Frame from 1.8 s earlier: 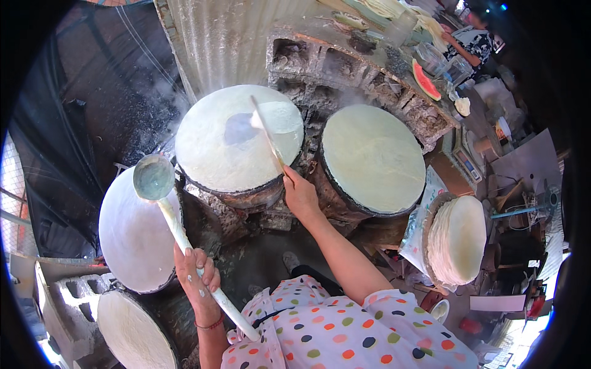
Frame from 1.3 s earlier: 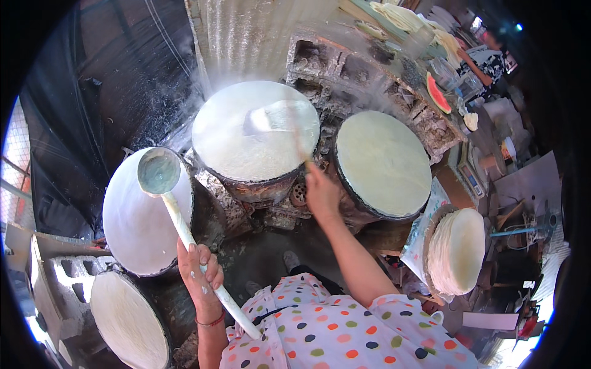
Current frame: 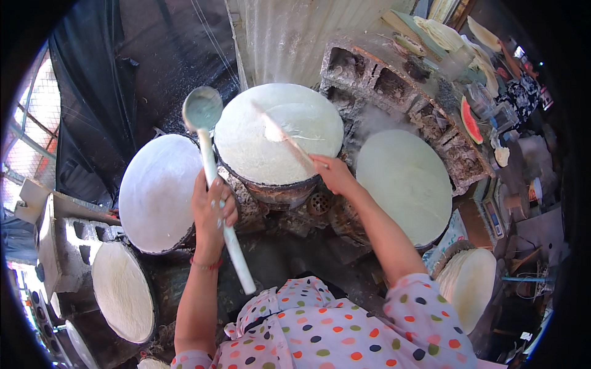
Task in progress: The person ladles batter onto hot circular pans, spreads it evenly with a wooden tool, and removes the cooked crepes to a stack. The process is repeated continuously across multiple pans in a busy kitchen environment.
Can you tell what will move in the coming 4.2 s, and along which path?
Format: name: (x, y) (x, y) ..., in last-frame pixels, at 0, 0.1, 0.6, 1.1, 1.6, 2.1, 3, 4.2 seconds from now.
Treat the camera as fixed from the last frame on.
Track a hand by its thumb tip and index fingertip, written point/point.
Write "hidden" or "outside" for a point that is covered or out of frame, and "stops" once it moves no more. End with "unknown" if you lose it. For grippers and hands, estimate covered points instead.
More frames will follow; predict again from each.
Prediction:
metal ladle with white handle: (213, 183) (221, 175) (264, 192) (232, 213) (192, 273) outside outside outside
flat wooden spreader stick: (291, 141) (284, 157) (272, 170) (319, 113) (266, 209) (162, 310) outside outside
large round crepe: (153, 364) (153, 364) (153, 364) (153, 364) (153, 364) (153, 364) (153, 364) outside
left hand: (218, 179)/(218, 176) (227, 168)/(223, 159) (258, 178)/(263, 183) (226, 205)/(234, 186) (177, 260)/(180, 250) outside outside outside
right hand: (317, 165)/(312, 156) (323, 190)/(316, 177) (291, 207)/(288, 191) (335, 139)/(332, 127) (321, 239)/(313, 223) (179, 329)/(180, 329) (142, 360)/(139, 358) outside

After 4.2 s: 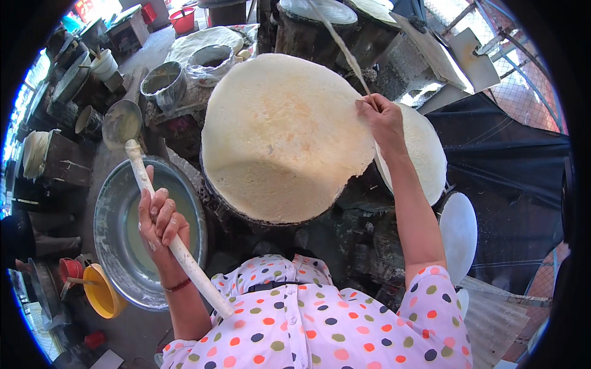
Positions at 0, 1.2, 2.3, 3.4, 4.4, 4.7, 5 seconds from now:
metal ladle with white handle: (155, 208) (174, 285) (181, 251) (45, 259) (364, 101) (509, 229) (472, 256)
flat wooden spreader stick: (349, 57) (177, 222) (187, 222) (66, 186) (444, 209) (450, 303) (446, 303)
left hand: (141, 193)/(151, 166) (166, 279)/(166, 276) (176, 245)/(170, 243) (46, 267)/(35, 247) (328, 85)/(320, 122) (513, 213)/(513, 230) (483, 258)/(482, 251)
right hand: (358, 101)/(360, 107) (195, 215)/(197, 215) (205, 223)/(207, 225) (127, 199)/(108, 187) (411, 259)/(423, 252) (424, 318)/(431, 314) (422, 324)/(427, 322)

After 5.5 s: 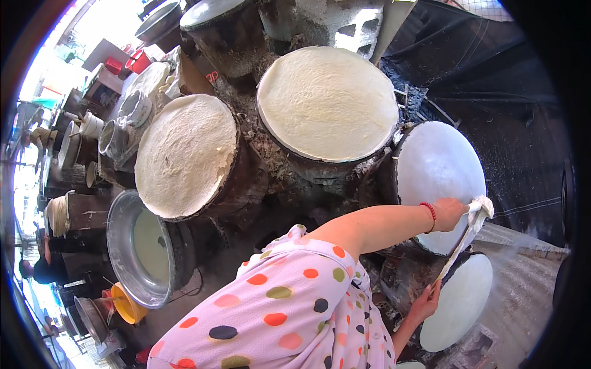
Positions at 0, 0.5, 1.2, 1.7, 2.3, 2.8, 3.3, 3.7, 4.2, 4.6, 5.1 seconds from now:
metal ladle with white handle: (461, 211) (441, 164) (438, 175) (435, 158) (418, 143) (406, 131) (399, 143) (387, 173) (383, 185) (385, 190) (374, 202)
flat wooden spreader stick: (455, 254) (440, 258) (439, 224) (457, 232) (470, 222) (472, 202) (461, 174) (462, 167) (444, 172) (440, 176) (434, 203)
left hand: (451, 218)/(463, 211) (446, 167)/(460, 158) (430, 187)/(440, 167) (431, 170)/(433, 148) (416, 152)/(416, 131) (405, 141)/(403, 124) (399, 154)/(393, 132) (389, 191)/(380, 162) (388, 205)/(376, 172) (390, 210)/(376, 177) (376, 227)/(364, 192)
right hand: (429, 286)/(438, 281) (425, 267)/(433, 262) (429, 227)/(432, 225) (443, 241)/(451, 237) (459, 243)/(464, 238) (464, 227)/(467, 221) (459, 209)/(457, 201) (463, 200)/(462, 191) (455, 204)/(451, 195) (450, 204)/(447, 192) (450, 241)/(447, 229)

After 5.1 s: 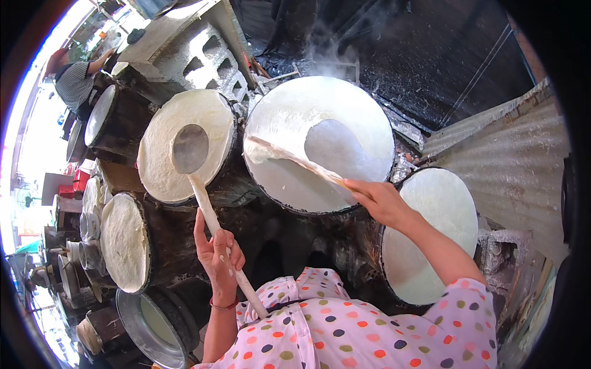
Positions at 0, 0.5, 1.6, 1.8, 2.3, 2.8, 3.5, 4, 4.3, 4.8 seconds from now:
metal ladle with white handle: (210, 214) (187, 202) (143, 226) (148, 227) (168, 228) (180, 231) (187, 220) (190, 216) (202, 212) (192, 216)
flat wooden spreader stick: (309, 166) (314, 187) (257, 204) (289, 218) (300, 227) (334, 219) (353, 194) (393, 161) (363, 194) (368, 209)
left hand: (220, 232)/(201, 210) (192, 222)/(181, 196) (144, 241)/(141, 217) (150, 242)/(147, 216) (170, 248)/(167, 220) (180, 247)/(177, 219) (189, 242)/(184, 212) (191, 236)/(186, 210) (200, 229)/(199, 201) (189, 233)/(187, 206)
right hand: (355, 190)/(348, 179) (334, 241)/(336, 222) (255, 224)/(257, 223) (282, 241)/(279, 239) (300, 259)/(297, 258) (331, 261)/(331, 262) (360, 232)/(362, 234) (382, 199)/(387, 186) (354, 217)/(362, 204) (353, 220)/(360, 208)

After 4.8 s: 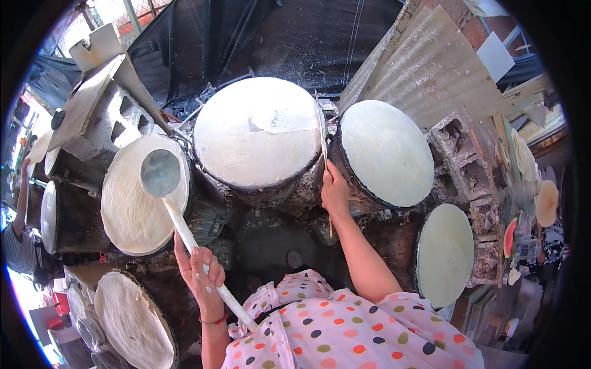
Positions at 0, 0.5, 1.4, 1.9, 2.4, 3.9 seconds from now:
metal ladle with white handle: (187, 235) (196, 220) (244, 193) (171, 301) outside outside
flat wooden spreader stick: (324, 157) (319, 136) (304, 147) (289, 202) (105, 254) (158, 125)
large round crepe: (134, 322) (134, 322) (134, 322) (134, 322) (134, 322) (144, 197)
left hand: (192, 250)/(177, 231) (202, 226)/(185, 206) (226, 178)/(236, 186) (143, 290)/(140, 272) outside outside
right hand: (318, 172)/(318, 162) (321, 148)/(315, 141) (308, 172)/(304, 160) (294, 236)/(288, 235) (144, 260)/(142, 259) (184, 147)/(193, 142)

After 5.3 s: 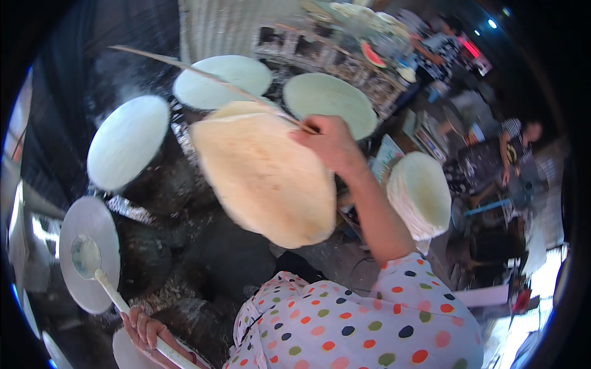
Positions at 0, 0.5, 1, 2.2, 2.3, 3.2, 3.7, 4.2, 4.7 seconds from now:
metal ladle with white handle: (125, 309) (233, 199) (253, 176) outside outside (315, 351) (315, 362) outside outside
flat wooden spreader stick: (222, 81) (463, 114) (398, 202) (202, 332) (230, 355) (289, 368) (281, 368) outside outside
large round crepe: (266, 177) (459, 174) (424, 193) hidden hidden hidden hidden hidden hidden
left hand: (121, 318)/(129, 325) (221, 195)/(229, 213) (243, 184)/(250, 187) outside outside (316, 359)/(315, 359) (311, 365)/(314, 368) outside outside
right hand: (292, 136)/(297, 135) (487, 151)/(490, 151) (412, 217)/(413, 212) (230, 312)/(217, 315) (245, 339)/(234, 343) (274, 365)/(275, 363) (278, 366)/(280, 365) outside outside

